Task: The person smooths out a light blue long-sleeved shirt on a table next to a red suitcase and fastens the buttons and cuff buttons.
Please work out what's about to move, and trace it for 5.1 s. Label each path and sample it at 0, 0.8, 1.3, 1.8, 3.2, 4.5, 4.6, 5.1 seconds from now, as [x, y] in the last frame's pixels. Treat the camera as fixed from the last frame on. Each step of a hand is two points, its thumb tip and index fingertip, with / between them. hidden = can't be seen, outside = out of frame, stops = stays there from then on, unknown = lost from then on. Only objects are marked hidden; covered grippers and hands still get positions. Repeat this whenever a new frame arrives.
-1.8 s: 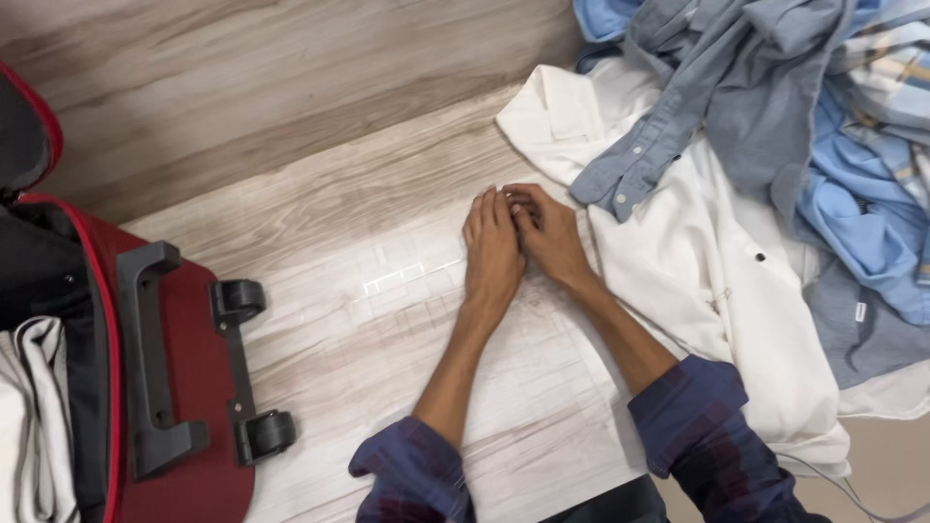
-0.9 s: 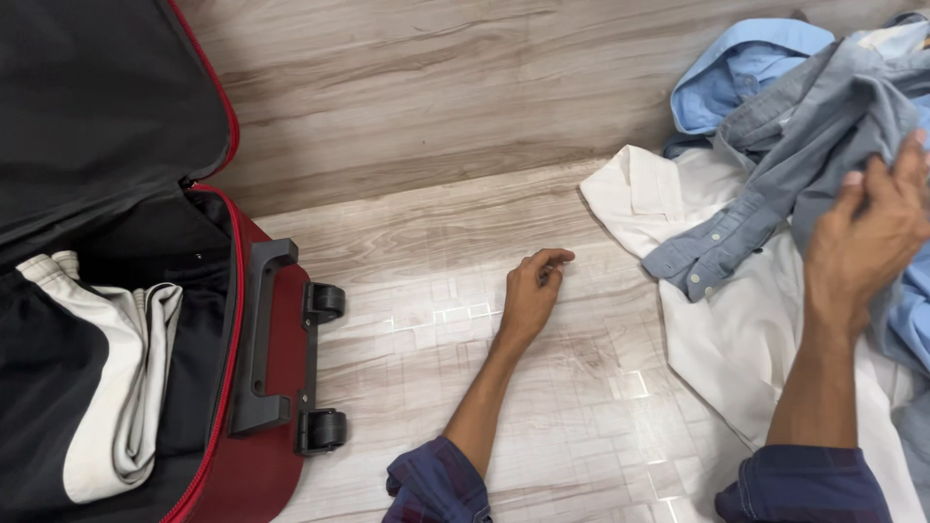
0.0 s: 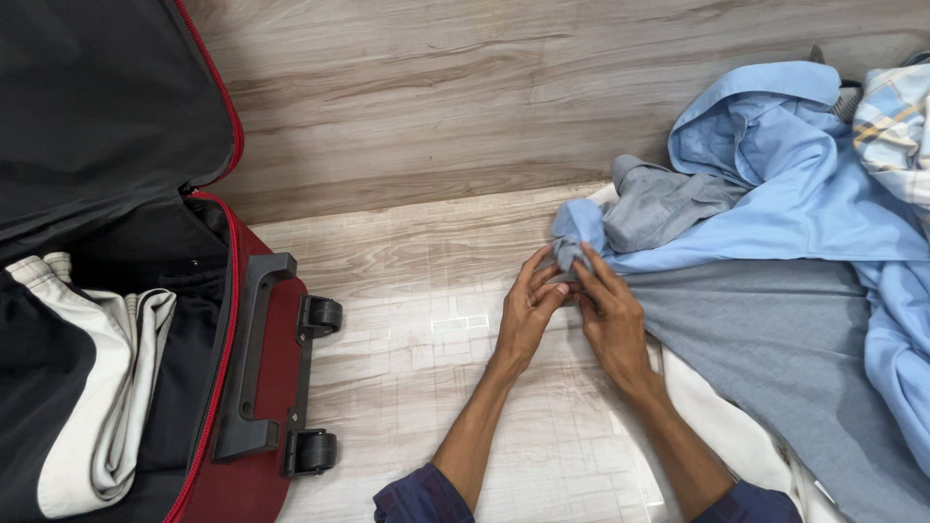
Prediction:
grey-blue long-sleeved button shirt: [770, 327] [767, 333] [770, 329] [763, 324] [757, 320] [650, 292] [647, 293] [629, 275]
bright sky-blue shirt: [799, 182] [799, 187] [799, 187] [803, 187] [799, 180] [788, 214] [784, 215] [773, 201]
left hand: [564, 288]/[548, 249] [575, 278]/[580, 277] [559, 284]/[570, 275] [557, 298]/[567, 264] [548, 298]/[559, 274] [532, 254]/[482, 242] [532, 250]/[479, 236] [669, 328]/[662, 303]
right hand: [583, 297]/[574, 260] [595, 301]/[584, 265] [588, 298]/[575, 271] [601, 276]/[616, 234] [635, 257]/[666, 202] [730, 269]/[750, 219] [723, 266]/[738, 226] [697, 260]/[703, 242]

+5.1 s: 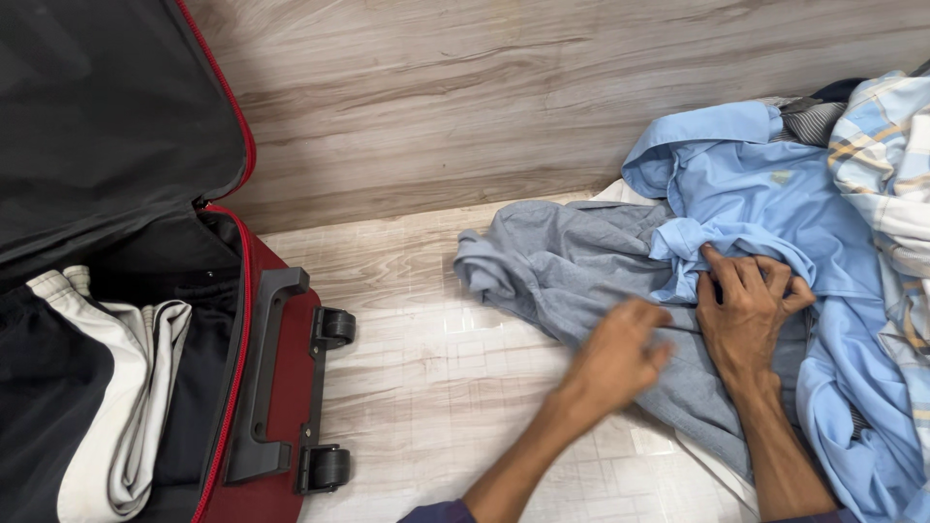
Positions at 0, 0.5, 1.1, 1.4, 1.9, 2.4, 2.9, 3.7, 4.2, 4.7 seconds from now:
grey-blue long-sleeved button shirt: [632, 291] [642, 297] [639, 297] [681, 310] [672, 332] [673, 338] [676, 335] [680, 334] [668, 341] [576, 316]
bright sky-blue shirt: [777, 218] [782, 217] [786, 215] [803, 192] [876, 160] [802, 160] stops
blue, white and yellow plaid shirt: [886, 167] [886, 167] [886, 167] [907, 147] hidden hidden hidden hidden hidden hidden
left hand: [673, 345]/[666, 319] [669, 369]/[670, 356] [676, 356]/[672, 348] [612, 318]/[631, 307] [357, 260]/[359, 257] [566, 284]/[567, 248] [556, 297]/[569, 284] [592, 333]/[599, 283] [584, 308]/[602, 281] [447, 242]/[454, 222]
right hand: [703, 275]/[708, 257] [700, 278]/[700, 253] [684, 285]/[706, 232] [767, 256]/[815, 190] [853, 250]/[884, 210] [818, 254]/[849, 232] [645, 285]/[653, 274] [602, 304]/[603, 289] [653, 252]/[643, 256] [786, 258]/[827, 228]

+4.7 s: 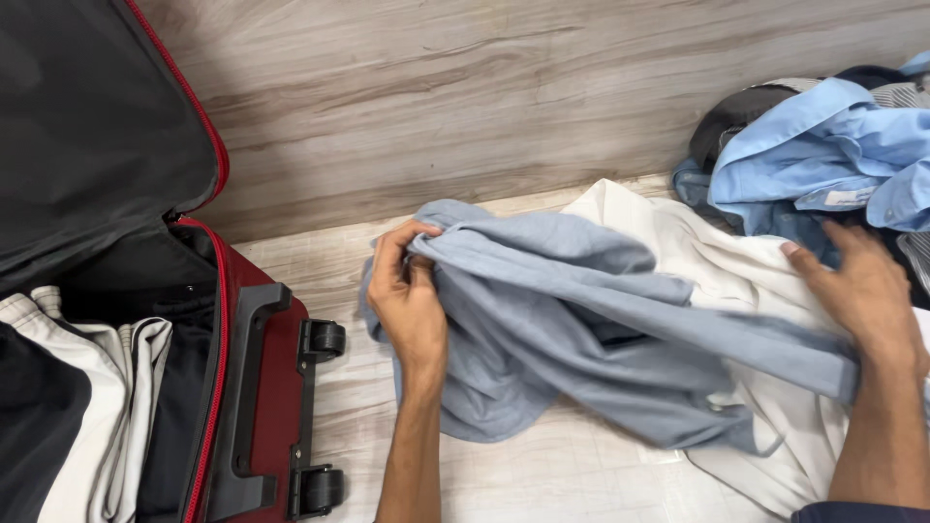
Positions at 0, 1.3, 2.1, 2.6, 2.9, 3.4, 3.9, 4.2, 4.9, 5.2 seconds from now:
grey-blue long-sleeved button shirt: [567, 320] [438, 338] [441, 340] [418, 339] [425, 336] [415, 333] [422, 334] [478, 323] [481, 331] [483, 332]
white shirt with dark buttons: [756, 298] [802, 288] [790, 286] [796, 292] [808, 300] [783, 292] [732, 336] stops
left hand: [428, 249]/[434, 227] [451, 319]/[463, 253] [654, 432]/[672, 434] [484, 342]/[501, 301] [548, 374]/[552, 347] [542, 344]/[543, 329] [585, 297]/[582, 267] [501, 290]/[464, 257] [520, 274]/[521, 267] [570, 286]/[573, 276]
right hand: [780, 248]/[822, 215] [749, 294]/[768, 260] [707, 346]/[703, 318] [748, 346]/[731, 282] [661, 331]/[659, 300] [731, 278]/[753, 251] [666, 262]/[657, 230] [795, 247]/[805, 224] [580, 366]/[557, 286] [600, 311]/[607, 259]

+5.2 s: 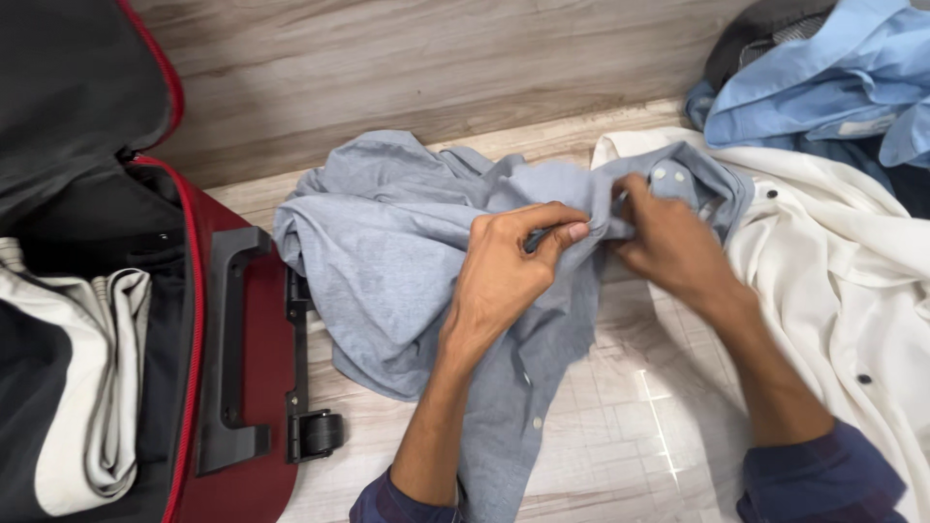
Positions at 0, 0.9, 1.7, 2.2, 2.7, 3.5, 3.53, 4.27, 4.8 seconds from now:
grey-blue long-sleeved button shirt: [480, 276] [644, 212] [634, 232] [605, 310] [604, 325] [583, 329] [582, 330] [563, 343] [556, 340]
left hand: [581, 222]/[583, 211] [333, 193]/[363, 176] [526, 282]/[543, 253] [749, 504]/[759, 471] [683, 432]/[698, 386] [334, 224]/[275, 158] [310, 234]/[231, 172] [467, 217]/[474, 184] [448, 218]/[488, 201]
right hand: [608, 249]/[617, 191] [865, 145]/[811, 134] [797, 139]/[803, 78] [504, 458]/[452, 359] [672, 306]/[672, 259] [681, 203]/[668, 176] [662, 213]/[653, 187] [573, 246]/[563, 238] [618, 217]/[632, 161]

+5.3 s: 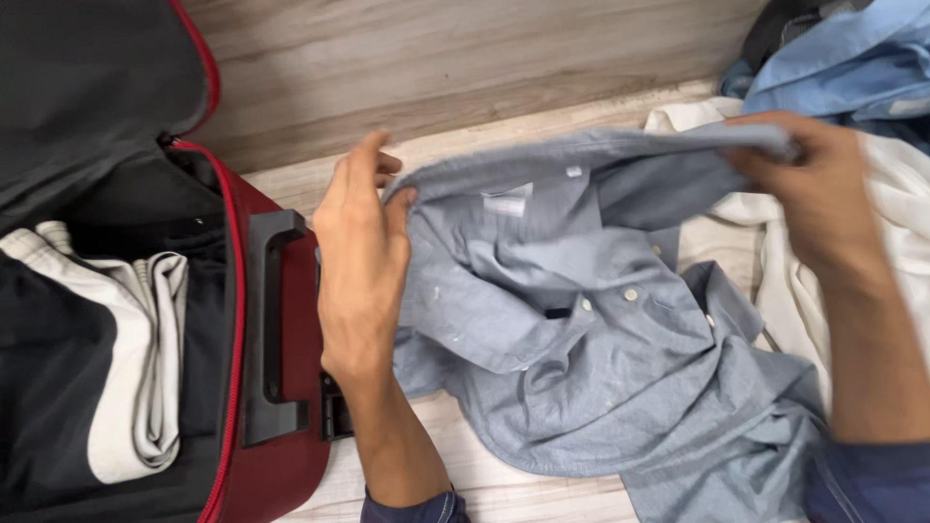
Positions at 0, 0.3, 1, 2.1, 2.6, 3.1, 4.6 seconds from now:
grey-blue long-sleeved button shirt: [581, 312] [597, 296] [597, 297] [592, 316] [583, 307] [583, 284] [585, 260]
left hand: [404, 194]/[391, 128] [410, 181]/[410, 157] [499, 163]/[434, 65] [581, 256]/[626, 216] [509, 236]/[529, 215] [506, 233]/[529, 207] [515, 186]/[534, 146]
right hand: [728, 163]/[719, 132] [846, 130]/[828, 87] [701, 203]/[704, 107] [651, 241]/[658, 213] [871, 110]/[862, 99] unknown

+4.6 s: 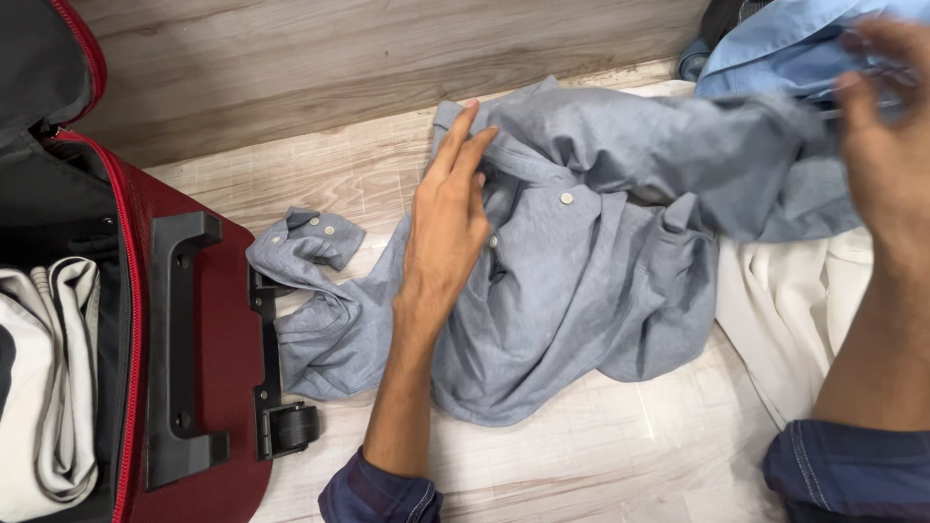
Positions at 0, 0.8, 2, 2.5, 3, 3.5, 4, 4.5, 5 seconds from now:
grey-blue long-sleeved button shirt: [559, 254] [575, 263] [570, 375] [558, 353] [552, 294] [562, 315] [560, 315] [559, 339] [558, 393]
left hand: [482, 175]/[502, 130] [594, 385]/[597, 322] outside [496, 427]/[462, 352] [452, 269]/[421, 208] [594, 427]/[643, 382] outside/[639, 522] outside outside
right hand: [850, 98]/[841, 81] [717, 362]/[733, 328] [708, 432]/[695, 409] [715, 456]/[698, 382] [725, 415]/[718, 386] [777, 455]/[776, 389] [750, 447]/[743, 420] outside [670, 521]/[638, 481]

